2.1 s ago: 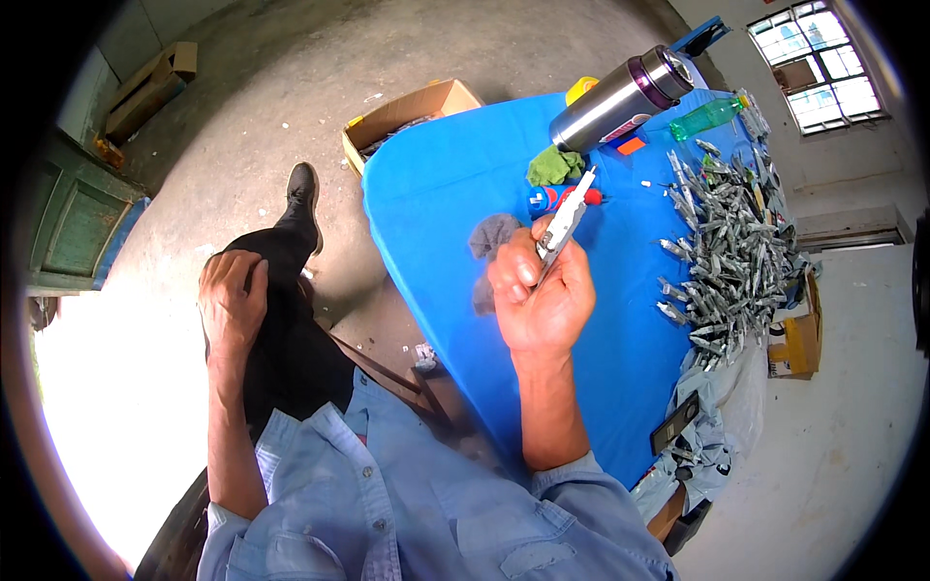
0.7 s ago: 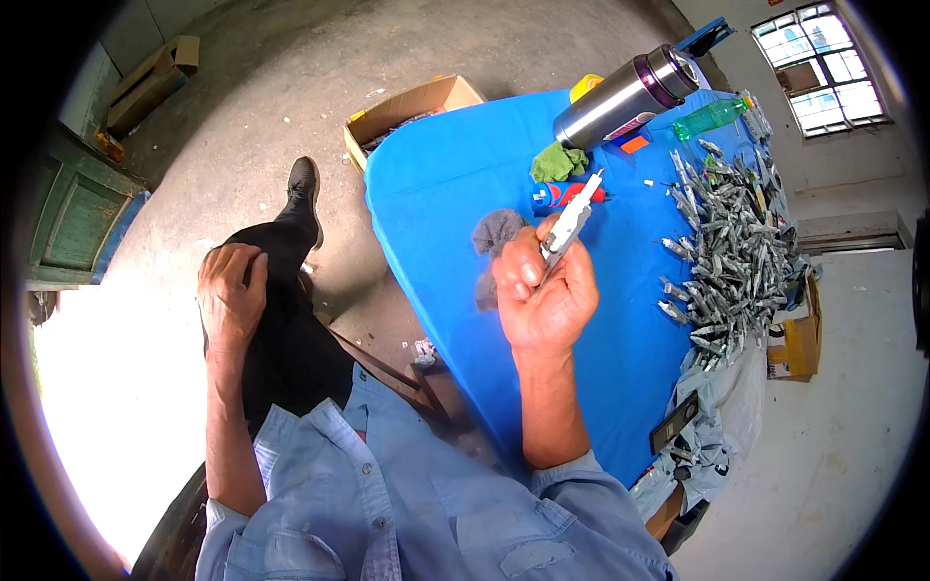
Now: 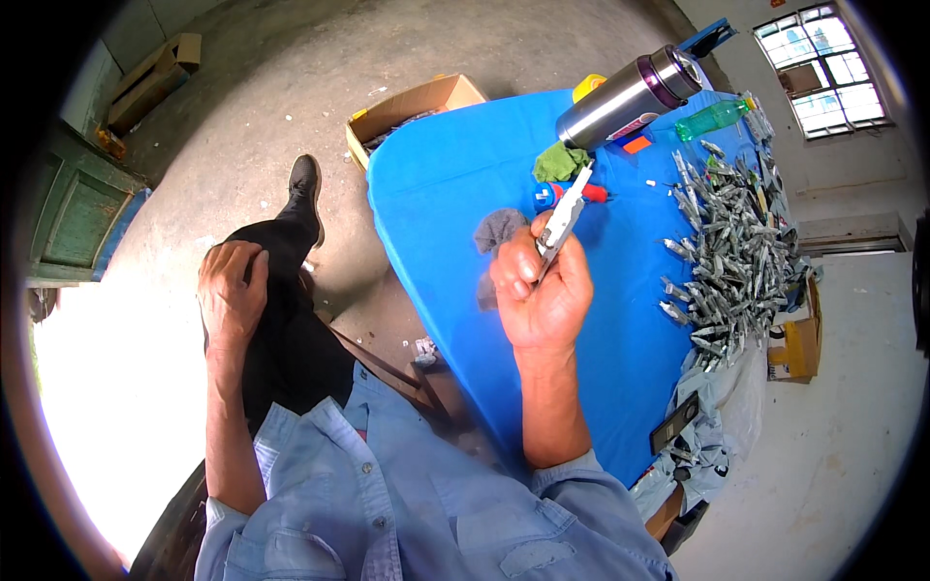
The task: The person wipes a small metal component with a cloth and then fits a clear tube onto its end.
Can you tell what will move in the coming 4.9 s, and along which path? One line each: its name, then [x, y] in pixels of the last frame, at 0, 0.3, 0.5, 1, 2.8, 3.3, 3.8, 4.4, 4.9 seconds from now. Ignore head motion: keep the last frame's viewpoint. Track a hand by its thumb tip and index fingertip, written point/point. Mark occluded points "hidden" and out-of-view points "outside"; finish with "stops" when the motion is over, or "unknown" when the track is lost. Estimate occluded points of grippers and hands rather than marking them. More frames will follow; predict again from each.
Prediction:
silver metal component: [562, 219] [556, 218] [560, 219] [562, 220] [517, 220] [517, 218] [517, 217] [511, 217] [508, 219]
right hand: [568, 227]/[542, 231] [568, 226]/[541, 222] [569, 229]/[544, 224] [567, 229]/[543, 229] [532, 231]/[500, 216] [535, 227]/[501, 209] [538, 226]/[502, 212] [523, 225]/[495, 211] [507, 234]/[496, 211]

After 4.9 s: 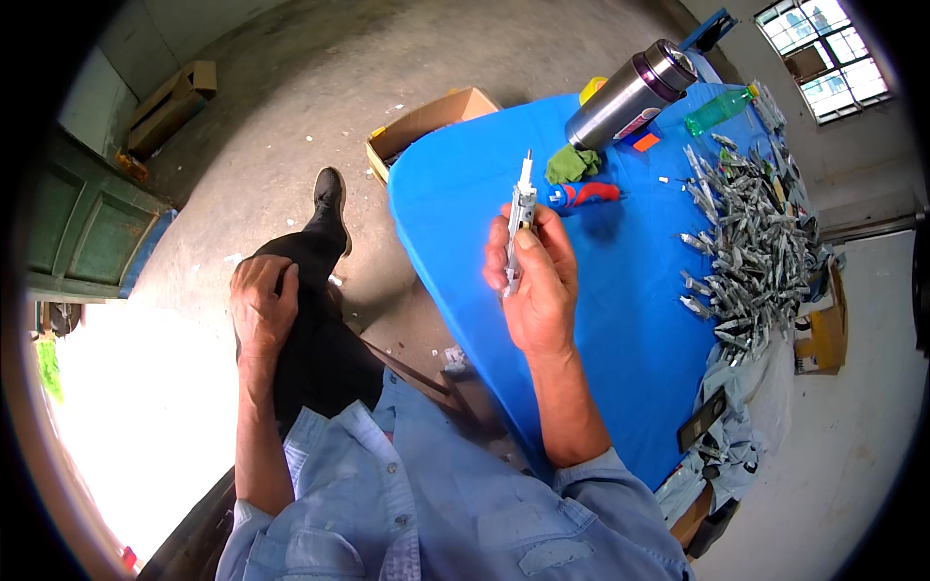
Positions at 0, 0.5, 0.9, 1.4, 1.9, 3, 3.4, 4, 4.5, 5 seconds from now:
silver metal component: [520, 218] [537, 263] [577, 325] [569, 360] [568, 357] [589, 281] [575, 286] [568, 290] stops
gray cloth: [519, 248] [519, 248] [519, 248] [519, 248] [519, 248] [519, 248] [538, 258] [516, 258] [549, 249] [550, 256]
left hand: [290, 269]/[286, 265] [312, 278]/[308, 273] [313, 287]/[310, 280] [309, 279]/[313, 269] [312, 282]/[319, 262] [506, 273]/[503, 220] [525, 284]/[536, 252] [503, 279]/[510, 265] [533, 269]/[544, 256] [532, 280]/[539, 271]
right hand: [520, 232]/[508, 211] [541, 268]/[525, 249] [563, 338]/[572, 328] [561, 373]/[577, 362] [563, 371]/[579, 359] [584, 302]/[585, 283] [568, 307]/[579, 283] [567, 311]/[569, 288] [580, 312]/[570, 284] [586, 315]/[569, 286]

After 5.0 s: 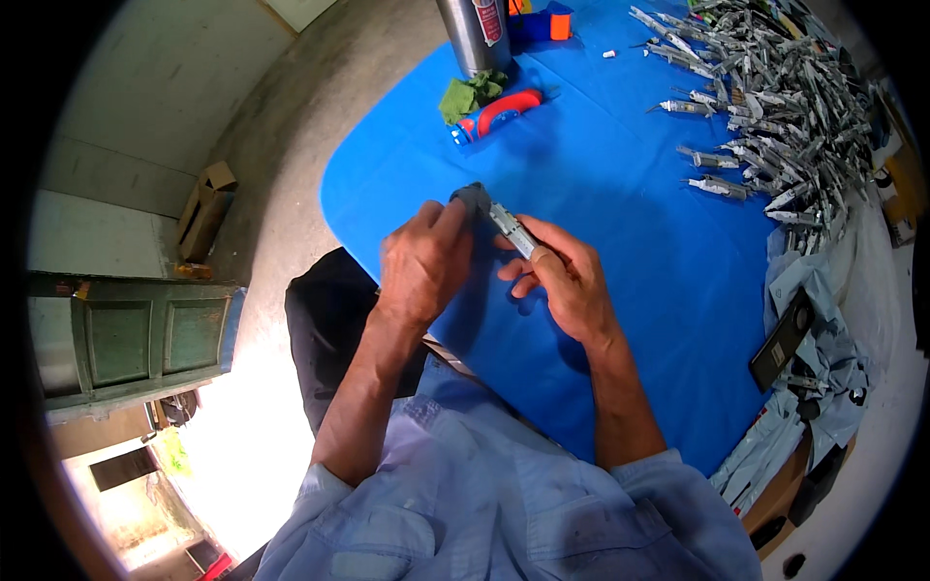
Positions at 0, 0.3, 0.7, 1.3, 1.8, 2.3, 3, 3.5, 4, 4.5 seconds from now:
silver metal component: [513, 231] [505, 223] [509, 238] [506, 250] [493, 256] [477, 250] [504, 260] [508, 261] [479, 254] [497, 255]
gray cloth: [468, 202] [522, 247] [450, 218] [449, 225] [443, 241] [512, 262] [475, 252] [483, 256] [492, 263] [455, 248]
left hand: [466, 233]/[464, 221] [504, 280]/[511, 256] [449, 247]/[446, 238] [445, 256]/[444, 241] [442, 262]/[441, 248] [489, 288]/[498, 274] [462, 280]/[470, 264] [473, 280]/[480, 270] [479, 286]/[486, 271] [450, 271]/[447, 256]
right hand: [538, 249]/[513, 223] [540, 249]/[517, 223] [523, 263]/[509, 234] [512, 263]/[513, 224] stops

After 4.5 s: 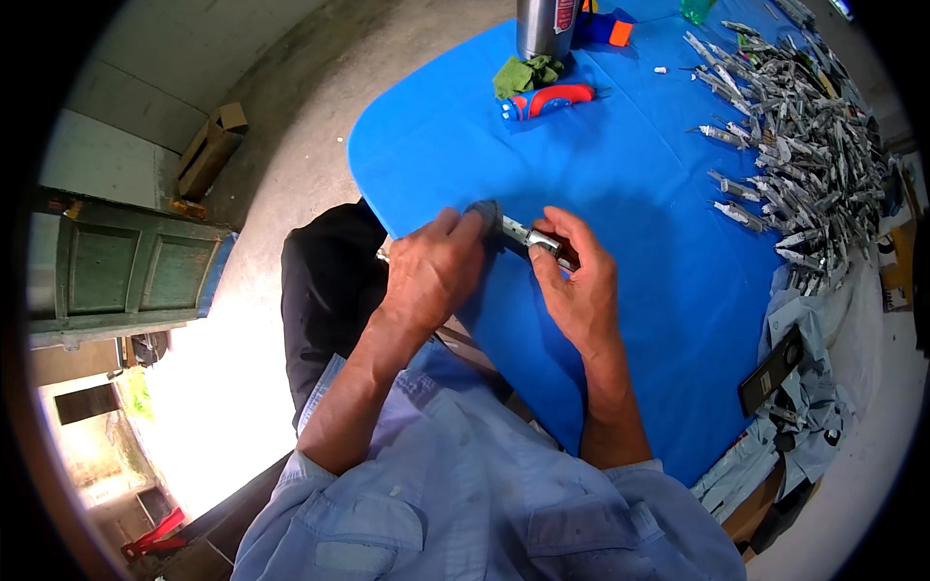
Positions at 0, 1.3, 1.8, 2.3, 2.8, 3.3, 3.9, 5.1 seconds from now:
silver metal component: [525, 235] [529, 245] [518, 241] [514, 242] [533, 237] [549, 230] [597, 229] [384, 298]
gray cloth: [484, 219] [504, 230] [482, 213] [463, 206] [304, 212] [315, 218] [324, 231] [344, 261]
left hand: [473, 243]/[474, 227] [492, 249]/[503, 236] [468, 239]/[479, 221] [447, 225]/[456, 206] [302, 207]/[310, 205] [311, 219]/[313, 219] [323, 240]/[322, 238] [340, 285]/[341, 272]
right hand: [536, 251]/[547, 212] [538, 252]/[542, 214] [534, 255]/[537, 218] [535, 255]/[535, 223] [547, 251]/[549, 220] [547, 250]/[555, 230] [606, 232]/[598, 219] [389, 283]/[385, 260]

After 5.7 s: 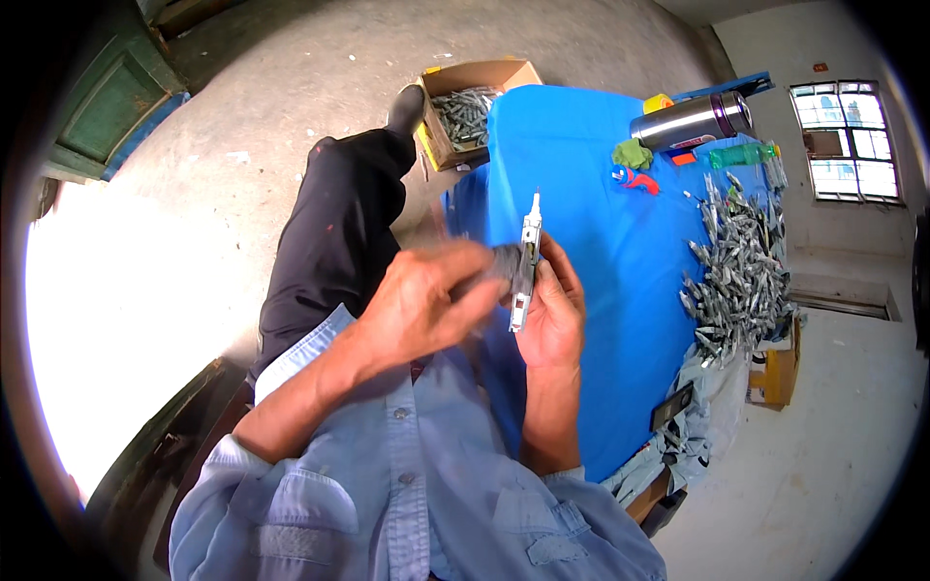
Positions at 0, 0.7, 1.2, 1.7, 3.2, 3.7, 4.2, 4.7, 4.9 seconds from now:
gray cloth: [501, 267] [517, 318] [520, 253] [499, 241] [505, 283] [511, 296] [504, 262] [506, 329] [500, 298]
left hand: [496, 289]/[488, 276] [500, 338]/[494, 325] [510, 274]/[501, 262] [500, 262]/[487, 262] [490, 305]/[483, 295] [497, 321]/[489, 309] [487, 289]/[481, 277] [485, 349]/[477, 338] [472, 317]/[464, 304]
right hand: [545, 264]/[530, 234] [543, 267]/[523, 246] [546, 266]/[519, 246] stops

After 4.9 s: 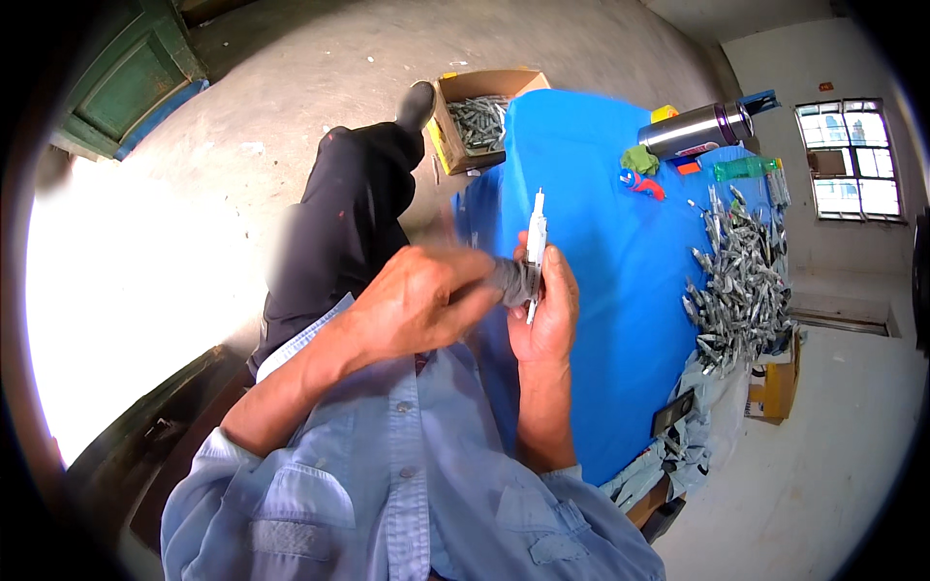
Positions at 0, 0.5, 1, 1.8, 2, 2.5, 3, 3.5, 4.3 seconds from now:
silver metal component: [536, 253] [518, 250] [536, 245] [562, 233] [561, 229] [559, 236] [564, 237] stops
gray cloth: [513, 280] [510, 301] [528, 223] [571, 210] [566, 224] [559, 280] [562, 237] [572, 295] [569, 276]
left hand: [485, 297]/[479, 285] [495, 324]/[487, 309] [514, 243]/[504, 238] [574, 226]/[565, 221] [567, 239]/[557, 232] [550, 297]/[545, 291] [562, 253]/[557, 247] [563, 311]/[563, 302] [564, 296]/[559, 290]
right hand: [554, 249]/[526, 236] [540, 243]/[509, 232] [557, 238]/[526, 220] [580, 232]/[558, 213] [575, 232]/[555, 213] [574, 235]/[553, 218] [579, 234]/[556, 220] stops

